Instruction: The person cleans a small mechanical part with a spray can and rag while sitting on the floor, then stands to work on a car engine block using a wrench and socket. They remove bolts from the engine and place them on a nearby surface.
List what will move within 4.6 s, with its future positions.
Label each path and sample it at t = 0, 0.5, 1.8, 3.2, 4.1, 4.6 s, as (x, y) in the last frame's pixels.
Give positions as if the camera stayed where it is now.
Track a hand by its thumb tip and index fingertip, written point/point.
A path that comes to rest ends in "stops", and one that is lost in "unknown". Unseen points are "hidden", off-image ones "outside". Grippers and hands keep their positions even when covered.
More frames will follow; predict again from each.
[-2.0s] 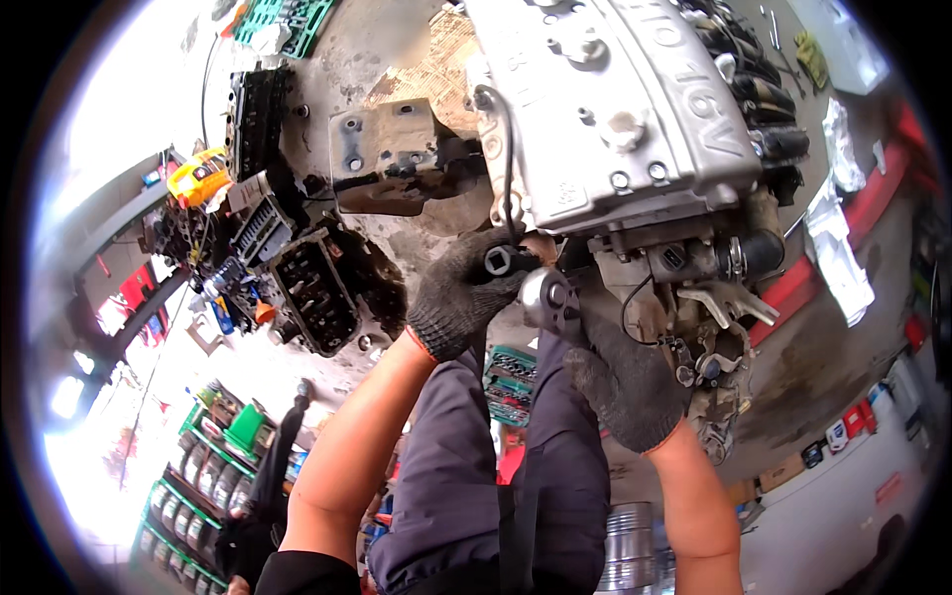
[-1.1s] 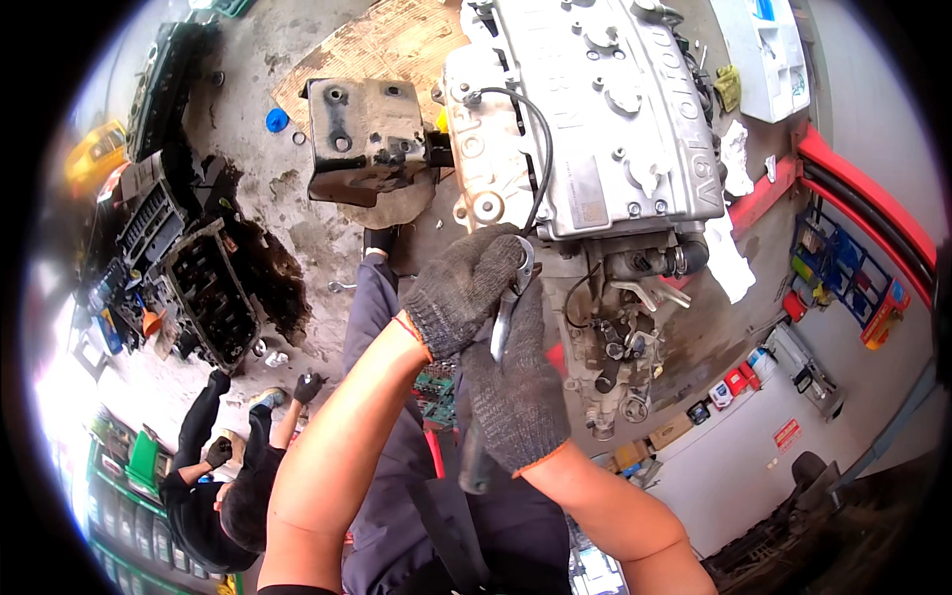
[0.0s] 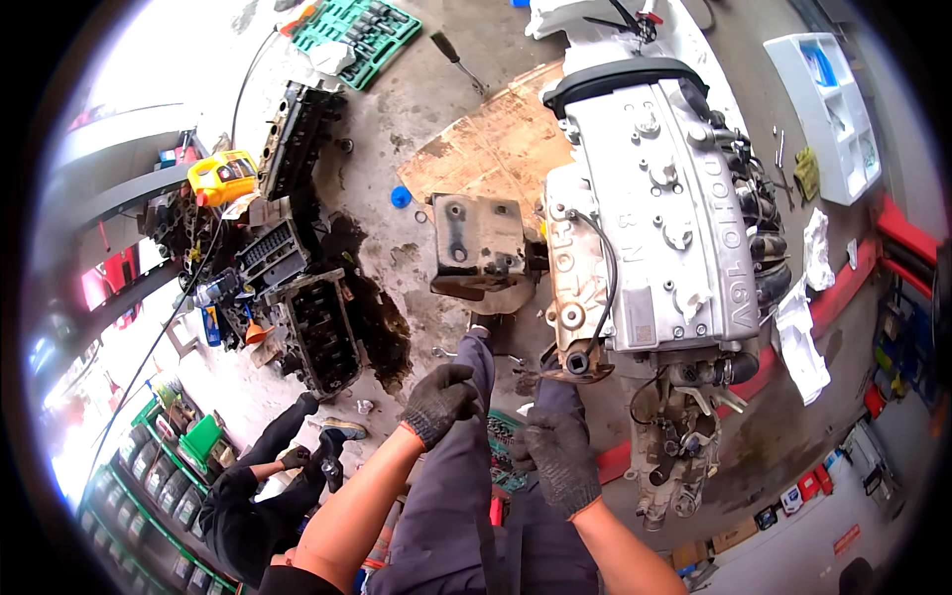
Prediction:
ratchet wrench with green and black grip: (484, 157) (443, 18) (655, 232) (618, 423) (548, 417) (520, 427)
long black socket: (577, 361) (577, 361) hidden (589, 360) (563, 360) (538, 361)
left hand: (470, 388)/(471, 374) (370, 225)/(374, 213) (455, 322)/(503, 308) (584, 364)/(572, 337) (554, 396)/(551, 367) (607, 83)/(623, 73)
right hand: (528, 433)/(526, 421) (480, 392)/(475, 386) (520, 416)/(542, 385) (499, 458)/(514, 449) (450, 438)/(446, 435) (437, 432)/(436, 439)

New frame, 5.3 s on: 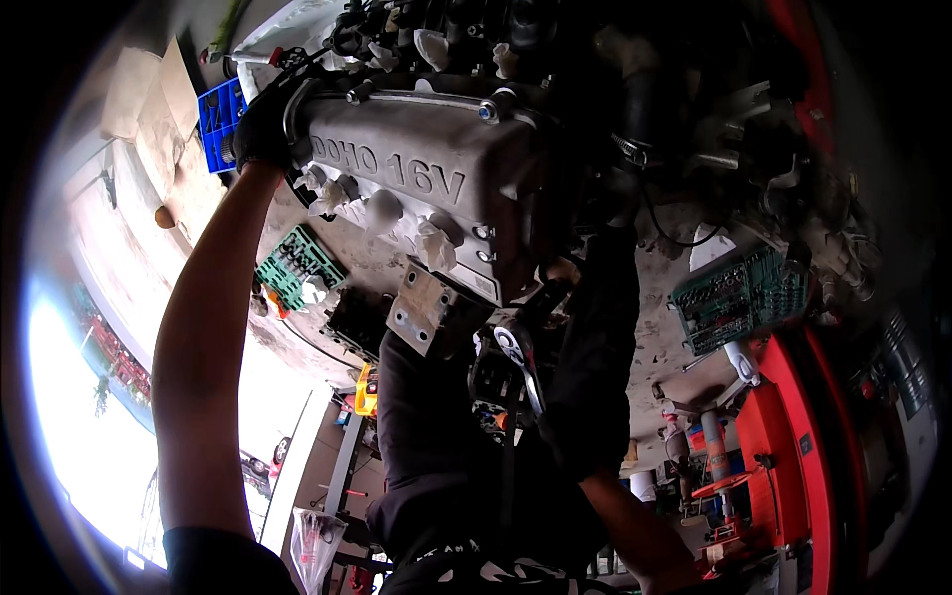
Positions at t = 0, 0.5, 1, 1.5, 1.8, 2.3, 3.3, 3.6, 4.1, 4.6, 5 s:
ratchet wrench with green and black grip: (535, 405) (528, 399) (557, 399) (557, 404) (575, 399) (507, 464) (382, 445) hidden hidden hidden (596, 479)
long black socket: (541, 302) (542, 300) (544, 306) (542, 303) (544, 306) (445, 365) (331, 429) (412, 442) (550, 468) (578, 450) (567, 461)
oxygen sensor with black cable: (462, 282) (462, 282) (462, 282) (462, 282) (462, 282) (462, 282) (496, 288) (471, 233) stops
left hand: (297, 105)/(298, 83) (295, 101)/(298, 82) (311, 97)/(316, 77) (302, 97)/(310, 77) (311, 100)/(319, 74) (451, 379)/(469, 366) (337, 435)/(348, 419) (425, 448)/(419, 442) (562, 474)/(562, 472) (591, 455)/(574, 440) (548, 465)/(566, 440)
right hand: (533, 427)/(528, 421) (524, 416)/(522, 413) (559, 419)/(568, 397) (564, 419)/(563, 431) (565, 429)/(585, 415) (529, 494)/(550, 478) (415, 320)/(441, 286) (432, 283)/(442, 262) (600, 312)/(605, 305) (505, 319)/(503, 278) (593, 470)/(580, 446)

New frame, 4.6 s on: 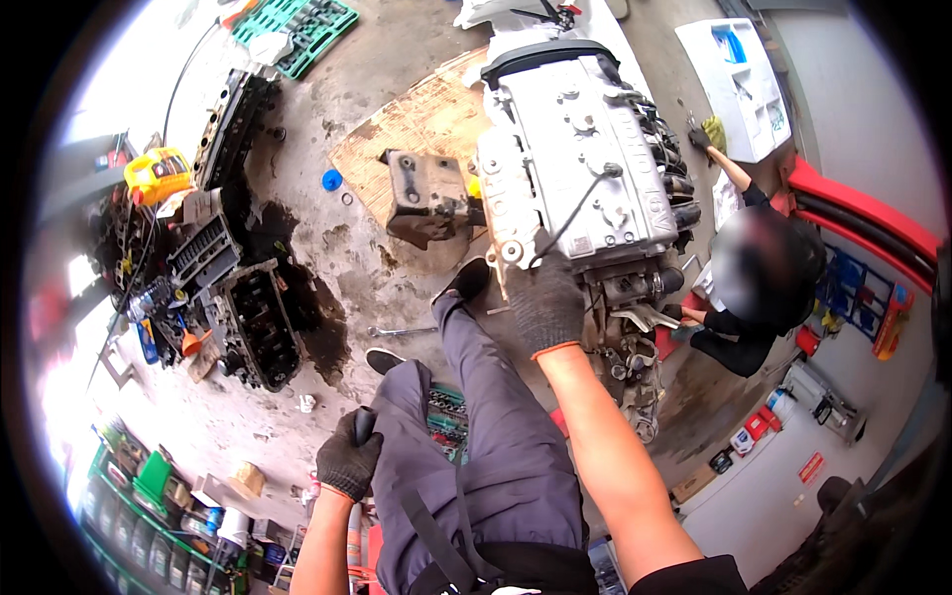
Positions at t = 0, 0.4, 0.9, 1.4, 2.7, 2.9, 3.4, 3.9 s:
ratchet wrench with green and black grip: hidden (379, 465) (394, 485) (380, 491) (425, 459) (424, 456) (433, 438) hidden
long black socket: (363, 425) (340, 430) (344, 444) (327, 464) (399, 414) (401, 410) (432, 380) (480, 371)
oxygen sensor with black cable: (574, 213) (574, 213) (574, 213) (573, 273) (580, 289) (578, 296) (560, 318) (554, 334)
left hand: (381, 438)/(360, 413) (320, 420)/(353, 408) (330, 451)/(345, 447) (314, 472)/(326, 466) (379, 415)/(391, 404) (381, 412)/(392, 400) (422, 384)/(420, 376) (481, 385)/(473, 366)
right hand: (516, 265)/(541, 248) (400, 450)/(393, 419) (408, 459)/(401, 442) (578, 299)/(584, 293) (611, 321)/(622, 301) (625, 319)/(637, 302) (606, 333)/(607, 321) (568, 358)/(565, 347)

